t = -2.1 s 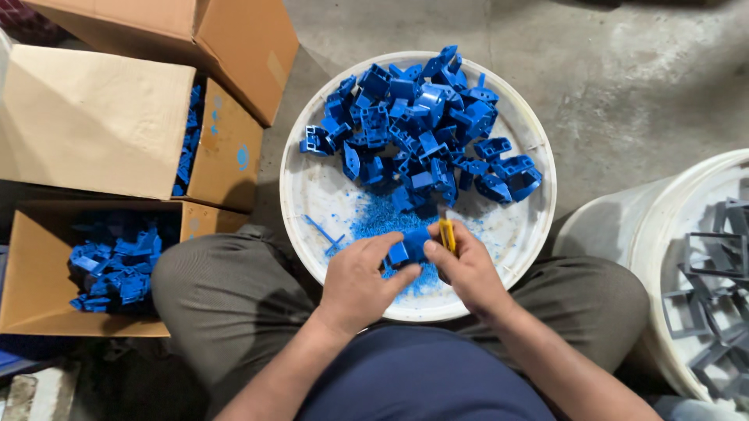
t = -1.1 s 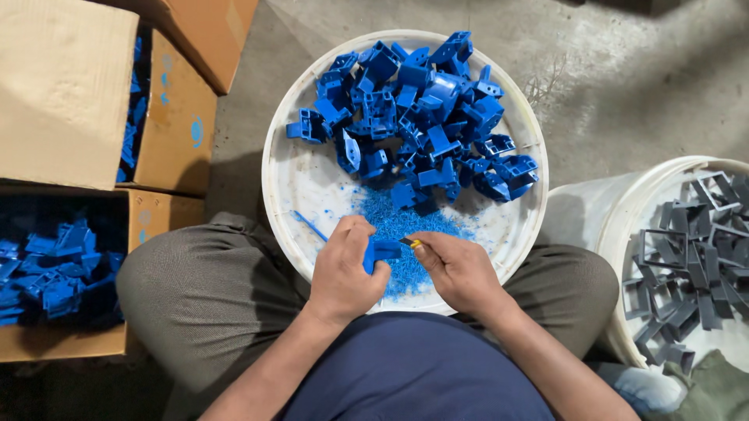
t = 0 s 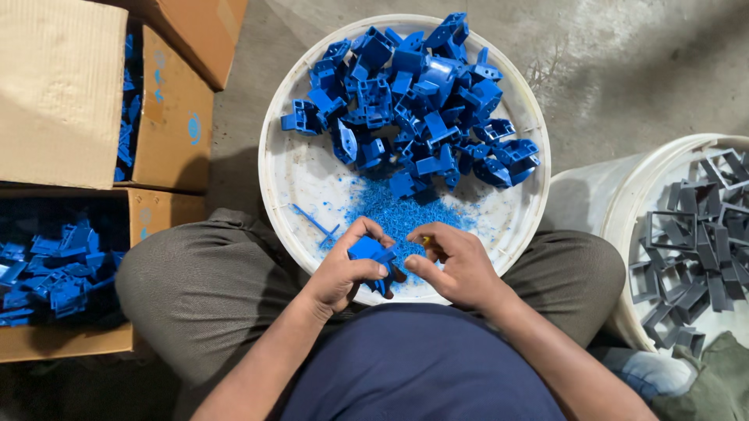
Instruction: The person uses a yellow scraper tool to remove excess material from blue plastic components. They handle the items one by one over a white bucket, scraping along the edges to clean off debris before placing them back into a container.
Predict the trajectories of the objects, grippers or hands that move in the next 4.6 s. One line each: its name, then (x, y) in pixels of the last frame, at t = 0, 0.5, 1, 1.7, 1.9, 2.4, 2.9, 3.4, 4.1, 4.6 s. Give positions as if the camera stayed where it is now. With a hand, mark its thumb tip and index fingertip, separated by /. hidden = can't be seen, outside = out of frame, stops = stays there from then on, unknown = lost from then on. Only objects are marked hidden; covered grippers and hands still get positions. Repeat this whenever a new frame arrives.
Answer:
yellow scraper knife: (426, 241) (416, 259) (426, 253) (425, 265) (420, 272) (516, 202) (500, 220) (429, 244) (409, 244) (407, 244)
blue plastic bracket: (373, 260) (379, 270) (375, 265) (374, 265) (328, 253) hidden hidden hidden hidden hidden
blue plastic bracket: (493, 172) (493, 172) (493, 172) (493, 172) (493, 172) (493, 172) (470, 209) (398, 236) (387, 259) (389, 257)
left hand: (381, 270)/(380, 236) (382, 279)/(392, 252) (390, 272)/(384, 251) (386, 279)/(376, 261) (342, 269)/(327, 245) (224, 242)/(176, 213) (405, 272)/(394, 229) (385, 238)/(394, 216) (378, 246)/(393, 242) (382, 245)/(397, 241)
right hand: (411, 262)/(414, 241) (393, 277)/(423, 267) (398, 273)/(426, 259) (400, 279)/(429, 273) (403, 284)/(427, 277) (501, 205)/(508, 193) (480, 216)/(494, 213) (406, 276)/(419, 231) (386, 292)/(406, 248) (385, 295)/(408, 245)

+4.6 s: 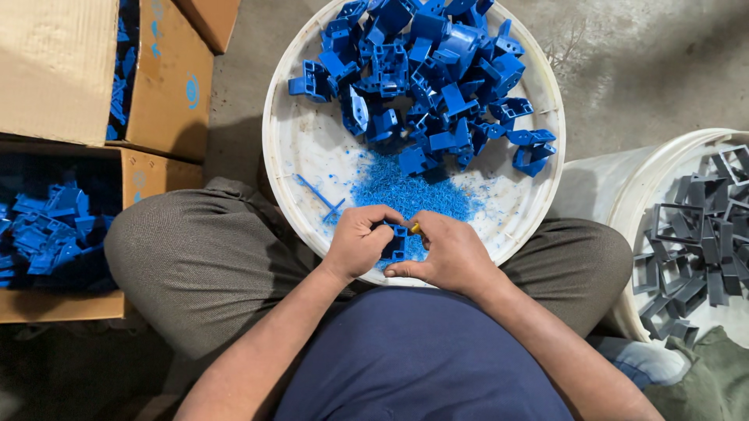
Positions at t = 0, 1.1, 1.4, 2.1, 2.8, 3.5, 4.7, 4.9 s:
yellow scraper knife: (414, 228) (415, 232) (415, 236) (416, 247) (426, 220) (415, 221) stops
blue plastic bracket: (393, 241) (397, 244) (396, 243) (394, 238) (391, 226) (388, 232) (386, 228) (388, 225)
left hand: (387, 227)/(402, 225) (387, 228)/(402, 225) (388, 228)/(402, 226) (386, 224)/(399, 222) (388, 206)/(388, 202) (381, 199)/(387, 213) stops
right hand: (388, 279)/(414, 230) (388, 276)/(421, 240) (388, 275)/(424, 248) (388, 268)/(425, 253) (403, 236)/(411, 221) (381, 247)/(419, 231) (389, 250)/(425, 240) (382, 247)/(416, 230)

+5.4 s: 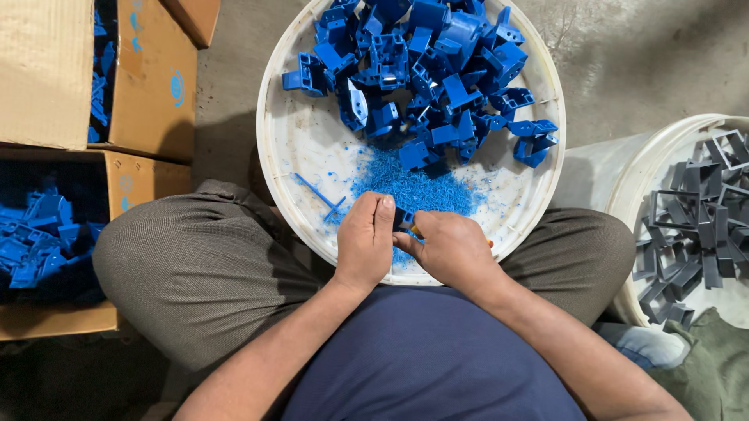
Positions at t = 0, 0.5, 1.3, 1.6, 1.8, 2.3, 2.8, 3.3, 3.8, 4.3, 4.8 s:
blue plastic bracket: (400, 221) (391, 207) (394, 206) (390, 228) (390, 232) (389, 233) (392, 220) (389, 226) stops
right hand: (392, 242)/(419, 235) (392, 240)/(415, 222) (391, 237)/(428, 241) (393, 253)/(421, 224) (391, 258)/(421, 231) (388, 258)/(421, 236) (404, 228)/(413, 222) (386, 262)/(412, 223) (385, 274)/(412, 222) (384, 267)/(417, 231) (382, 264)/(412, 228)

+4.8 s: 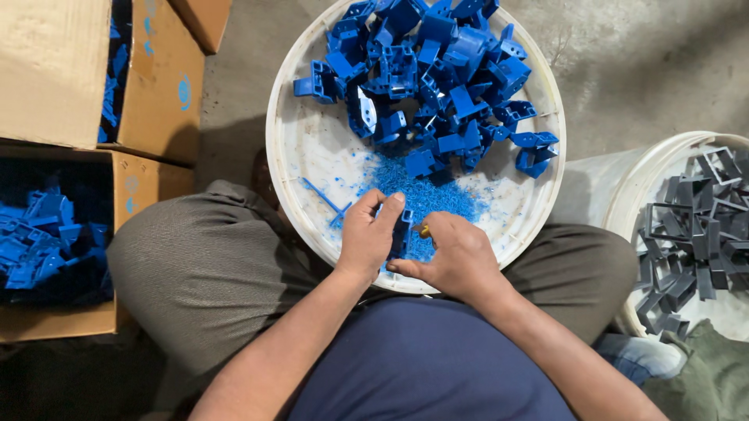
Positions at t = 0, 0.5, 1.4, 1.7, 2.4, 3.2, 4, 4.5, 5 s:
yellow scraper knife: (424, 230) (422, 235) (419, 249) (425, 222) (424, 227) hidden hidden (417, 227) (415, 228)
blue plastic bracket: (400, 234) (398, 237) (395, 228) (390, 210) (394, 209) (383, 212) (389, 220) stops
left hand: (398, 194)/(393, 216) (397, 199)/(392, 220) (382, 190)/(385, 207) (358, 188)/(370, 192) (369, 189)/(381, 193) (386, 193)/(386, 193) (380, 185)/(383, 202) stops
right hand: (392, 269)/(422, 234) (388, 270)/(420, 237) (391, 259)/(428, 261) (398, 248)/(424, 234) (396, 234)/(423, 237) (436, 210)/(430, 216) (405, 242)/(413, 243) (388, 250)/(416, 231) (389, 249)/(418, 235)

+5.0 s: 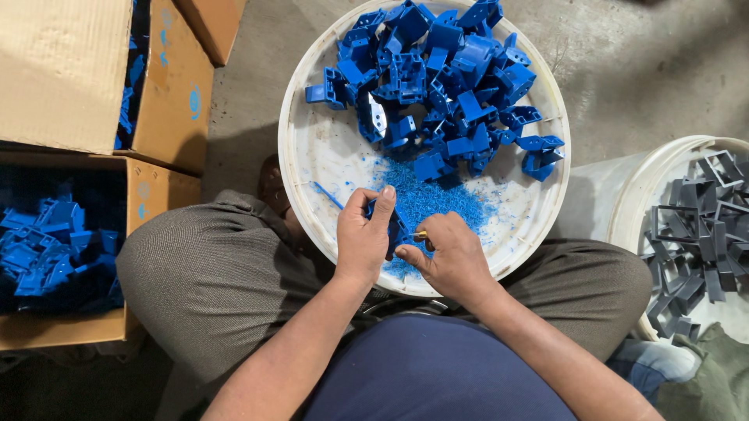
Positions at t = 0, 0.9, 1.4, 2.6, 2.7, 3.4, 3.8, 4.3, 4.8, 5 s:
yellow scraper knife: (420, 235) (438, 231) (435, 240) (421, 229) (421, 229) (419, 236) (418, 235) (417, 248) (418, 239) (413, 250)
left hand: (388, 190)/(388, 210) (395, 191)/(389, 213) (405, 194)/(396, 213) (397, 202)/(397, 201) (399, 205)/(398, 203) stops
right hand: (395, 255)/(423, 242) (391, 261)/(417, 235) (394, 268)/(430, 254) (389, 272)/(415, 231) (389, 272)/(415, 233) (388, 272)/(420, 243) (388, 268)/(418, 239) (384, 265)/(422, 254) (386, 268)/(416, 247) (384, 264)/(421, 259)

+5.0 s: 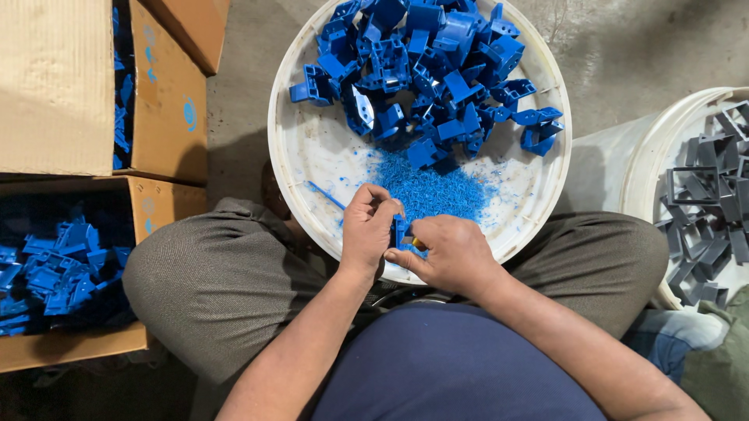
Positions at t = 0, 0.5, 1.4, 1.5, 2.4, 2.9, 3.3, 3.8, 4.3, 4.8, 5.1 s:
yellow scraper knife: (415, 242) (417, 242) (421, 237) (429, 225) (428, 212) (421, 222) (422, 221) (427, 228) (426, 218) (425, 220) (418, 228)
blue plastic bracket: (398, 232) (399, 234) (398, 226) (397, 225) (401, 224) (402, 224) (400, 225) (406, 214) (400, 199) (400, 198) (393, 196)
left hand: (397, 204)/(391, 204) (397, 204)/(391, 205) (388, 196)/(385, 197) (385, 192)/(387, 192) (388, 191)/(393, 209) (392, 191)/(395, 212) (395, 192)/(393, 219) (395, 192)/(395, 209) (396, 212)/(394, 210) (399, 209)/(394, 208) (397, 198)/(393, 202)
right hand: (388, 259)/(425, 250) (388, 259)/(418, 247) (392, 251)/(427, 245) (404, 237)/(421, 232) (396, 259)/(432, 219) (391, 256)/(427, 227) (392, 257)/(420, 223) (405, 234)/(432, 242) (398, 233)/(426, 225) (400, 229)/(428, 232) (397, 237)/(429, 238)

